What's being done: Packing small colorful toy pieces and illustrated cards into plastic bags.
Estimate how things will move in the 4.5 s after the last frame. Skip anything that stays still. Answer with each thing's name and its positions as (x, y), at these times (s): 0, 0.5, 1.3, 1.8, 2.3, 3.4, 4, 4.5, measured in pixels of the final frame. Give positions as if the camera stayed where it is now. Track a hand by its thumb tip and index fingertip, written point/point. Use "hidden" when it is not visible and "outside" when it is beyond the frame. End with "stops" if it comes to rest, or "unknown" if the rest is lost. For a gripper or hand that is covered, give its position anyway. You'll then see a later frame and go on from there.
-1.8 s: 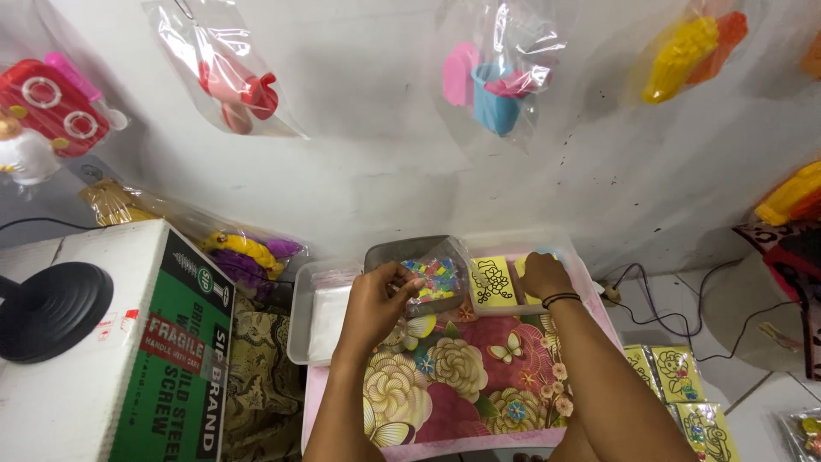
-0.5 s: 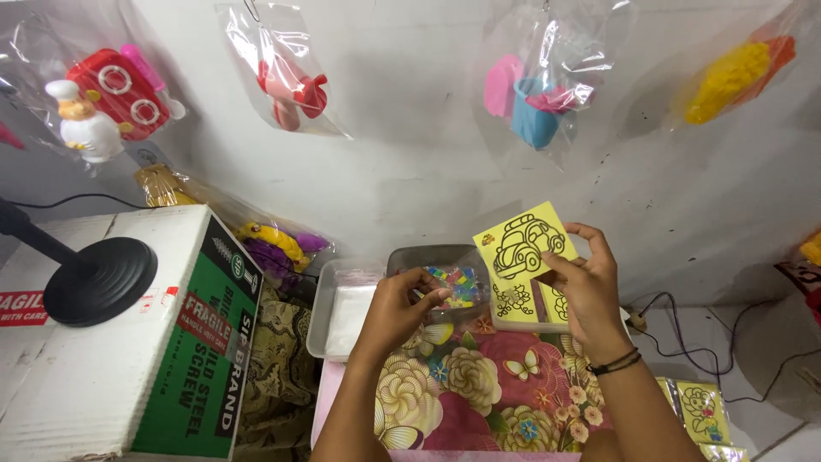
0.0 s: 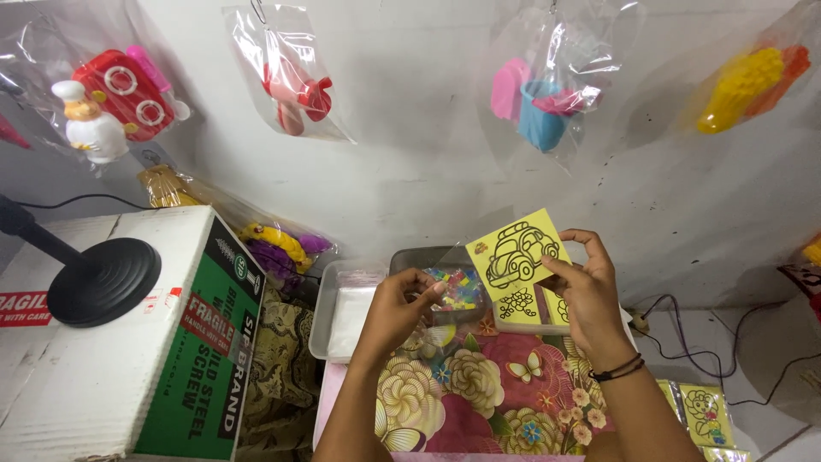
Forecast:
yellow car picture card: (518, 254) (496, 280) (473, 308) (459, 319) (401, 284) (410, 284) (420, 289) (441, 316)
clear plastic bag: (449, 300) (465, 295) (470, 299) (464, 304) (410, 268) (421, 268) (429, 274) (451, 299)
thin pale stick: hidden hidden hidden hidden hidden hidden (488, 249) (505, 254)
left hand: (444, 288)/(438, 294) (454, 300)/(458, 295) (454, 301)/(455, 298) (454, 300)/(455, 297) (391, 274)/(392, 266) (404, 271)/(404, 265) (415, 275)/(414, 269) (437, 296)/(436, 293)
right hand: (546, 259)/(561, 235) (524, 273)/(527, 248) (512, 272)/(493, 276) (498, 291)/(482, 293) (486, 291)/(479, 277) (434, 336)/(442, 341) (509, 246)/(502, 241) (531, 245)/(523, 244)

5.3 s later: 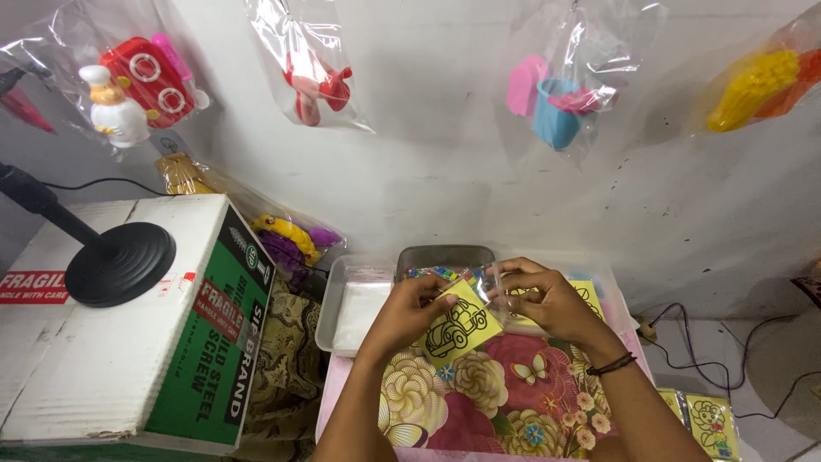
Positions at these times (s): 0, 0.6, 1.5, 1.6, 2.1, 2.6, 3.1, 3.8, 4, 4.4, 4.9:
yellow car picture card: (457, 326) (453, 311) (455, 312) (456, 312) (458, 311) (455, 301) (455, 298) (460, 307) (460, 307) (467, 268) (409, 259)
clear plastic bag: (472, 312) (465, 300) (466, 299) (467, 299) (468, 299) (459, 284) (461, 286) (466, 295) (467, 294) (481, 258) (424, 246)
left hand: (453, 303)/(455, 300) (443, 289)/(447, 288) (446, 291)/(449, 290) (446, 291)/(449, 291) (446, 295)/(450, 292) (448, 294)/(445, 279) (464, 305)/(446, 276) (466, 323)/(455, 274) (464, 308)/(451, 268) (436, 270)/(426, 262) (397, 267)/(389, 258)
right hand: (500, 300)/(491, 296) (540, 250)/(492, 267) (497, 293)/(495, 289) (497, 293)/(495, 290) (495, 286)/(491, 290) (504, 278)/(514, 227) (488, 290)/(504, 229) (493, 296)/(488, 284) (498, 290)/(489, 280) (512, 262)/(510, 255) (510, 251)/(501, 240)

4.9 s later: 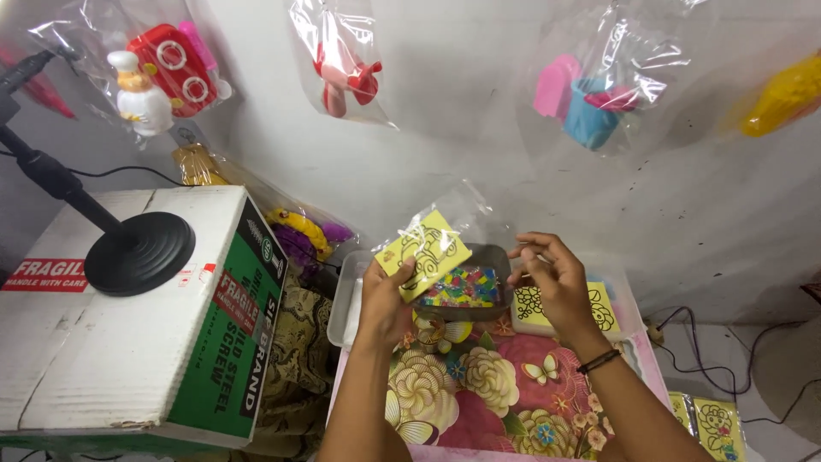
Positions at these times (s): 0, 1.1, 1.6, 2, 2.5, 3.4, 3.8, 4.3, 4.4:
yellow car picture card: (423, 255) (422, 260) (425, 262) (436, 268) (454, 287) (480, 303) stops
clear plastic bag: (439, 243) (436, 249) (441, 251) (453, 260) (472, 283) (498, 302) stops
bunch of small colorful pieces: hidden hidden hidden (526, 248) (517, 273) (485, 288) (478, 290) (472, 292) (471, 292)
left hand: (411, 263)/(402, 254) (406, 259)/(401, 253) (409, 260)/(402, 253) (426, 269)/(415, 259) (443, 281)/(434, 269) (470, 294)/(467, 280) (467, 295)/(464, 281) stops
right hand: (528, 251)/(519, 239) (441, 296)/(455, 306) (479, 282)/(478, 280) (540, 257)/(538, 235) (538, 279)/(525, 259) (504, 289)/(498, 276) (503, 288)/(500, 294) (497, 294)/(498, 298) (496, 296)/(496, 300)

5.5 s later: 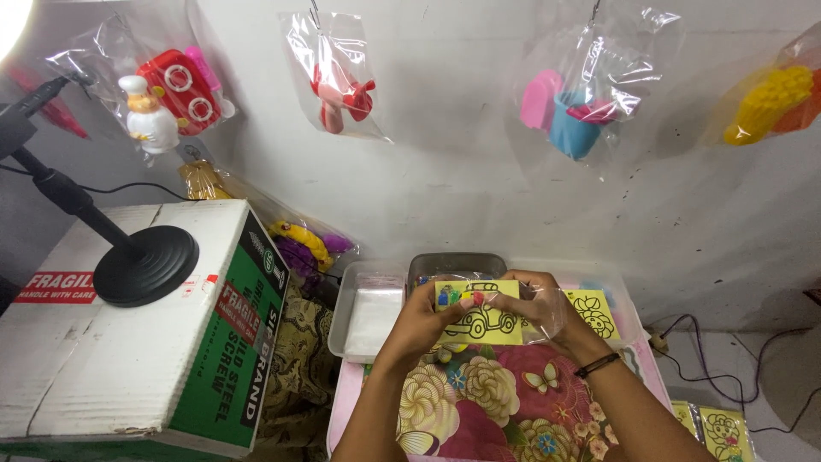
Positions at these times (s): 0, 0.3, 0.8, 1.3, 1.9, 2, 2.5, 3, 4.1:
yellow car picture card: (478, 312) (458, 286) (486, 295) (484, 314) (481, 300) (480, 300) (477, 315) (490, 309) (489, 291)
clear plastic bag: (495, 312) (472, 281) (491, 280) (483, 300) (479, 292) (478, 296) (477, 315) (489, 309) (487, 291)
bunch of small colorful pieces: (460, 299) (438, 278) (480, 313) (488, 332) (484, 332) (483, 332) (480, 332) (493, 328) (494, 308)
left hand: (469, 305)/(467, 295) (447, 281)/(444, 273) (463, 294)/(458, 283) (452, 285)/(443, 274) (458, 283)/(456, 281) (454, 282)/(454, 283) (447, 284)/(450, 283) (452, 275)/(453, 272) (460, 285)/(458, 300)
right hand: (492, 299)/(497, 300) (560, 246)/(535, 254) (517, 277)/(549, 221) (505, 291)/(507, 252) (506, 281)/(503, 274) (506, 285)/(504, 277) (506, 281)/(498, 279) (520, 276)/(512, 277) (514, 279)/(514, 276)

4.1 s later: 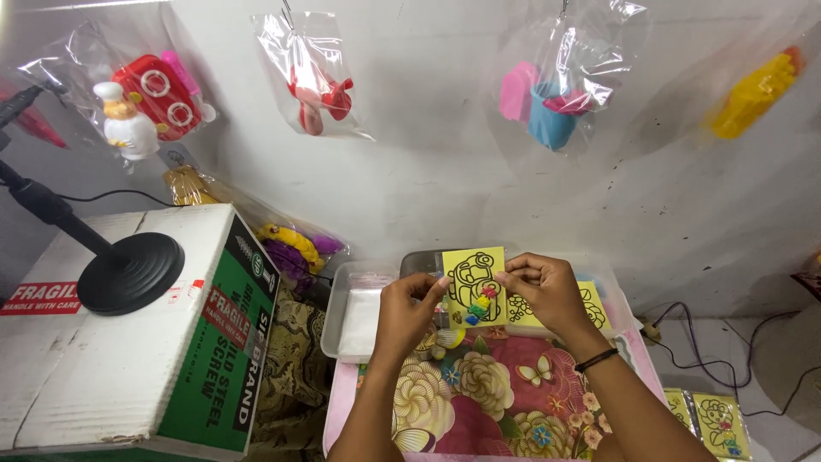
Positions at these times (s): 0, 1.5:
bunch of small colorful pieces: (481, 304) (465, 306)
left hand: (445, 282)/(444, 298) (453, 296)/(430, 253)
right hand: (500, 274)/(500, 271) (495, 296)/(492, 238)

